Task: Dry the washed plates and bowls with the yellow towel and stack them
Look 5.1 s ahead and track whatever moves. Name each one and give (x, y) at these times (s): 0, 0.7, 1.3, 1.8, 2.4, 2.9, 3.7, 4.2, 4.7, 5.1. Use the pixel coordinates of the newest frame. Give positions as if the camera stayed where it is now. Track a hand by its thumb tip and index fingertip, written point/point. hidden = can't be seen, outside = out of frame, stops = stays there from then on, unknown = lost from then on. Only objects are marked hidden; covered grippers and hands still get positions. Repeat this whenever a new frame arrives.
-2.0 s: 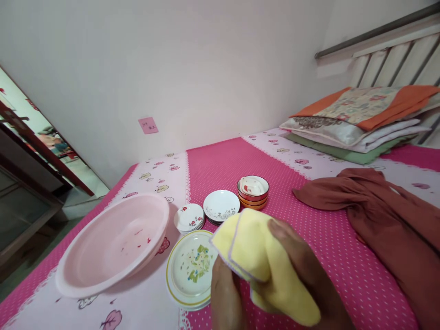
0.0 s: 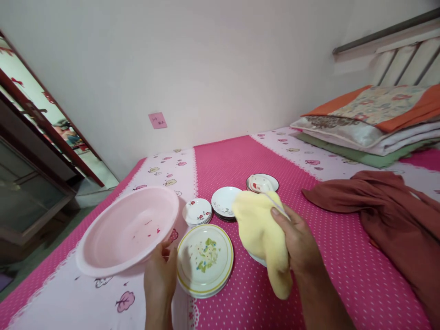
yellow towel with purple trim: (263, 234) (245, 273) (247, 272) (249, 263) (237, 259) (230, 254) (228, 262) (231, 258) (246, 269) (224, 260)
yellow-rimmed plate with green flowers: (205, 257) (203, 258) (205, 254) (204, 242) (207, 239) (209, 239) (212, 238) (207, 236) (215, 267) (200, 235)
left hand: (178, 241)/(173, 245) (181, 248)/(176, 258) (190, 239)/(193, 238) (182, 237)/(190, 228) (190, 230)/(202, 222) (193, 229)/(205, 225) (199, 235)/(200, 225) (187, 237)/(190, 226) (198, 243)/(200, 231) (179, 232)/(175, 223)
right hand: (270, 206)/(265, 198) (233, 240)/(233, 248) (234, 238)/(234, 244) (242, 221)/(239, 221) (234, 231)/(223, 218) (216, 254)/(200, 237) (240, 223)/(239, 204) (232, 224)/(227, 218) (232, 236)/(225, 227) (229, 221)/(219, 221)

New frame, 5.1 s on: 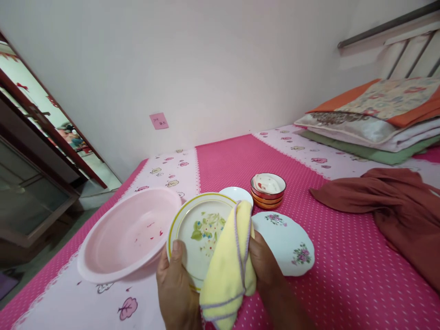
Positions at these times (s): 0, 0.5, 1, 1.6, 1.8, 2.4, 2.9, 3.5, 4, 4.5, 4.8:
yellow towel with purple trim: (230, 266) (259, 272) (248, 272) (243, 267) (255, 277) (228, 268) (249, 270) (230, 265) (252, 257) (248, 255) (237, 257)
yellow-rimmed plate with green flowers: (205, 240) (222, 267) (212, 266) (211, 250) (220, 280) (202, 240) (214, 261) (204, 236) (225, 230) (224, 223) (214, 218)
left hand: (182, 236)/(178, 226) (193, 243)/(192, 230) (194, 242)/(194, 230) (185, 238)/(186, 225) (197, 248)/(196, 235) (179, 236)/(177, 229) (195, 237)/(196, 229) (180, 239)/(184, 233) (211, 239)/(211, 246) (211, 237)/(211, 235) (201, 235)/(200, 228)
right hand: (235, 225)/(224, 223) (245, 238)/(237, 232) (239, 233)/(230, 232) (239, 233)/(231, 225) (241, 248)/(231, 247) (227, 233)/(221, 228) (238, 237)/(231, 231) (229, 232)/(223, 226) (252, 222)/(247, 222) (250, 223)/(246, 215) (241, 230)/(234, 219)

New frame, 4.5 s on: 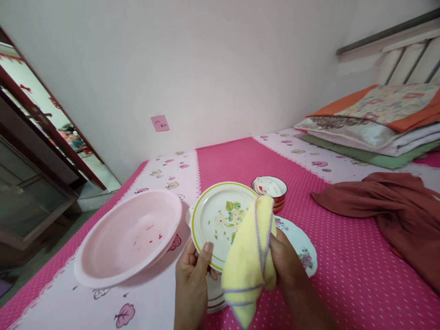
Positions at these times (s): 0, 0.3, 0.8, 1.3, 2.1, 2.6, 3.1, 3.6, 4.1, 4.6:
yellow towel with purple trim: (250, 259) (238, 261) (253, 239) (248, 252) (262, 244) (274, 258) (290, 274) (257, 267) (235, 271) (222, 273)
yellow-rimmed plate with green flowers: (225, 226) (215, 220) (221, 226) (252, 246) (231, 237) (251, 276) (240, 259) (224, 233) (214, 226) (211, 223)
left hand: (212, 241)/(212, 239) (203, 239)/(201, 232) (208, 241)/(208, 248) (238, 250)/(241, 255) (215, 248)/(216, 248) (219, 267)/(221, 271) (213, 253)/(217, 241) (207, 243)/(206, 241) (198, 239)/(197, 231) (199, 239)/(193, 232)
right hand: (252, 227)/(247, 218) (243, 234)/(236, 222) (260, 224)/(260, 220) (250, 236)/(242, 232) (268, 221)/(263, 213) unknown

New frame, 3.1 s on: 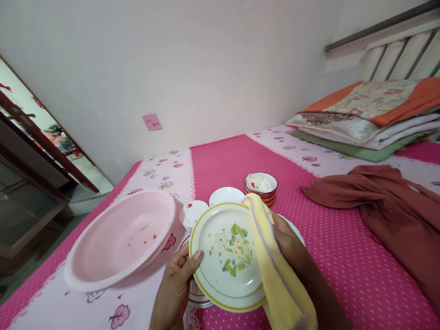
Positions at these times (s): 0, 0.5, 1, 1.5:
yellow towel with purple trim: (276, 266) (247, 261) (226, 266) (213, 269)
yellow-rimmed plate with green flowers: (230, 255) (215, 231) (205, 224) (202, 222)
left hand: (204, 250)/(209, 239) (198, 241)/(198, 239) (190, 238)/(189, 230) (190, 238)/(186, 230)
right hand: (257, 214)/(248, 203) (247, 213)/(239, 206) (233, 218)/(222, 219) (225, 224)/(217, 225)

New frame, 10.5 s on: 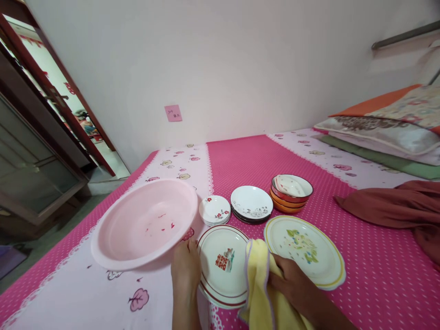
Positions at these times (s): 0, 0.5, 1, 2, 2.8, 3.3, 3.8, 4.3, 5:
yellow towel with purple trim: (265, 289) (266, 289) (269, 282) (234, 257) (258, 260) (253, 265) (268, 257) (247, 251) (251, 255)
red-rimmed plate with red emblem: (224, 260) (226, 258) (228, 250) (231, 240) (241, 236) (240, 239) (237, 239) (239, 236) (233, 238)
left hand: (192, 237)/(201, 246) (211, 231)/(211, 234) (210, 227)/(211, 225) (223, 228)/(220, 219) (224, 222)/(223, 223) (225, 223)/(222, 222) (217, 222)/(213, 219) (227, 223)/(224, 219) (218, 221)/(217, 219)
right hand: (258, 272)/(251, 263) (258, 270)/(252, 260) (266, 269)/(259, 241) (240, 247)/(234, 239) (228, 252)/(232, 243) (251, 246)/(246, 240) (257, 217)/(250, 220) (239, 252)/(228, 250) (247, 231)/(248, 205)

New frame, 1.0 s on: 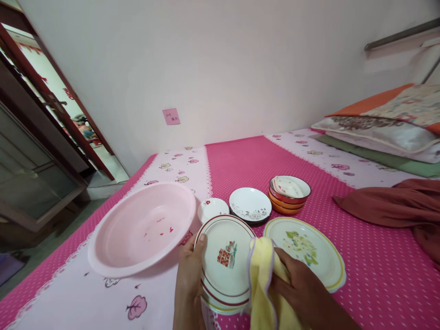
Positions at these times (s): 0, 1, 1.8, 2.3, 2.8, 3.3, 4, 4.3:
yellow towel with purple trim: (268, 286) (232, 261) (256, 264) (252, 269) (266, 261) (245, 255) (250, 259) (249, 259)
red-rimmed plate with red emblem: (226, 255) (229, 244) (239, 240) (238, 243) (235, 242) (237, 240) (231, 242) (229, 246)
left hand: (208, 231)/(209, 229) (220, 232)/(218, 222) (222, 226)/(221, 227) (223, 227)/(220, 226) (214, 226)/(211, 223) (224, 227)/(222, 222) (216, 225)/(215, 222) (214, 226)/(213, 223)
right hand: (265, 273)/(258, 245) (239, 250)/(232, 243) (226, 257)/(230, 247) (249, 250)/(244, 244) (254, 220)/(248, 223) (237, 257)/(225, 255) (245, 234)/(246, 208) (254, 232)/(253, 207)

